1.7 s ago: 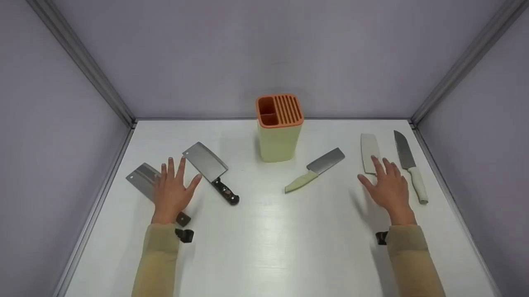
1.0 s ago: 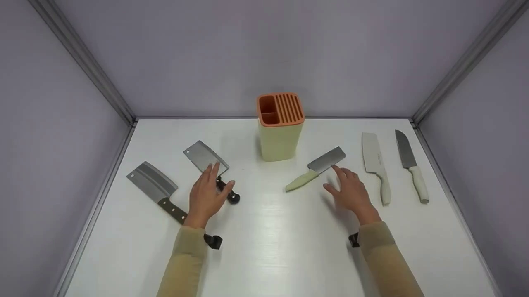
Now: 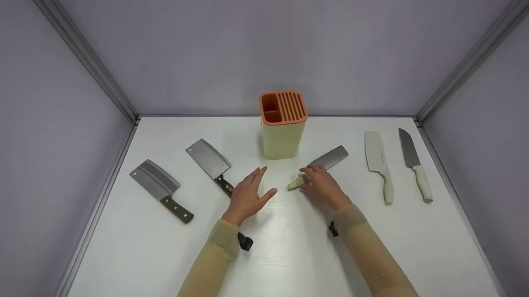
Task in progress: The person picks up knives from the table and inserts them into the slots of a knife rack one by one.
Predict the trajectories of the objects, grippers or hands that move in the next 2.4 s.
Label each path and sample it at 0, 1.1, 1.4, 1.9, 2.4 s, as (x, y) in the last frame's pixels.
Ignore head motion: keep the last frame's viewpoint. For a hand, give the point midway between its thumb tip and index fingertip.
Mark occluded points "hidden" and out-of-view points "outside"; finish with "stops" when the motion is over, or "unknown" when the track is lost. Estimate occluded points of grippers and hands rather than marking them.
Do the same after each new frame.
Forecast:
small knife with pale green handle: (320, 165) (317, 167) (317, 164) (321, 163) (313, 155)
left hand: (272, 177) (279, 179) (276, 173) (275, 170) (274, 165)
right hand: (301, 177) (293, 178) (292, 172) (297, 162) (305, 150)

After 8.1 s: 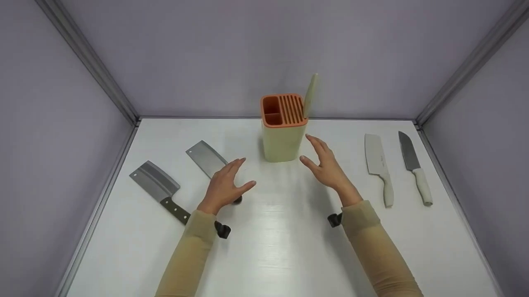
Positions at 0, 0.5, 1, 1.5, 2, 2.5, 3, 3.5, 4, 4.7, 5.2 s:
steel cleaver with black handle: (213, 168) (213, 168) (213, 168) (213, 168) (214, 169) (216, 170) (218, 173) (219, 173) (224, 174) (233, 166) (247, 158)
right hand: (304, 145) (296, 162) (286, 173) (277, 178) (276, 181) (270, 184) (272, 185) (272, 184) (277, 179) (290, 167) (297, 160)

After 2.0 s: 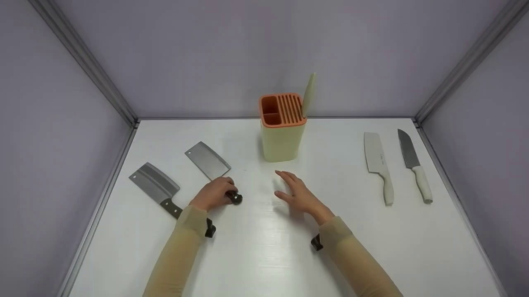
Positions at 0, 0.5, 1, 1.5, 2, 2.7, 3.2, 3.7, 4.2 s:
steel cleaver with black handle: (213, 170) (215, 171) (218, 174) (219, 174) (224, 174) (232, 166) (246, 158) (253, 154) (260, 135)
left hand: (237, 196) (243, 192) (248, 191) (251, 189) (255, 184) (258, 163) (258, 151) (259, 135) (261, 108)
right hand: (276, 181) (270, 184) (272, 185) (272, 184) (277, 179) (289, 166) (296, 160) (302, 153) (306, 142)

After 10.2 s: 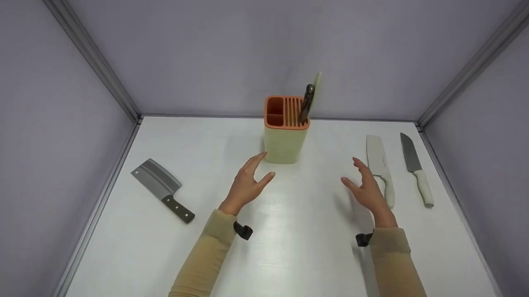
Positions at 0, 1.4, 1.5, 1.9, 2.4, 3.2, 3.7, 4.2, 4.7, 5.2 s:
all-white vegetable knife: (379, 167) (371, 168) (369, 168) (367, 167) (363, 167) (347, 167) (332, 170) (321, 171) (314, 173) (308, 171)
left hand: (271, 161) (294, 180) (296, 182) (302, 186) (309, 190) (308, 188) (309, 174) (310, 161) (309, 156) (308, 153)
right hand: (347, 166) (372, 182) (372, 183) (368, 182) (361, 185) (336, 181) (323, 174) (314, 171) (307, 170) (303, 167)

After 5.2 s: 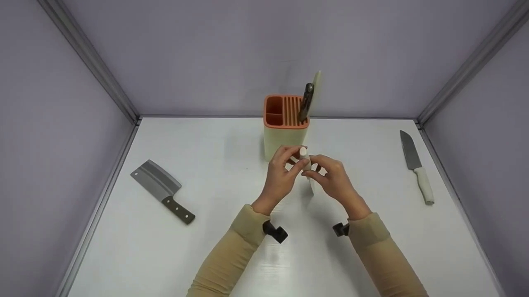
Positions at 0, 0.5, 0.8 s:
all-white vegetable knife: (308, 171) (297, 171) (289, 169)
left hand: (308, 152) (305, 150) (296, 144)

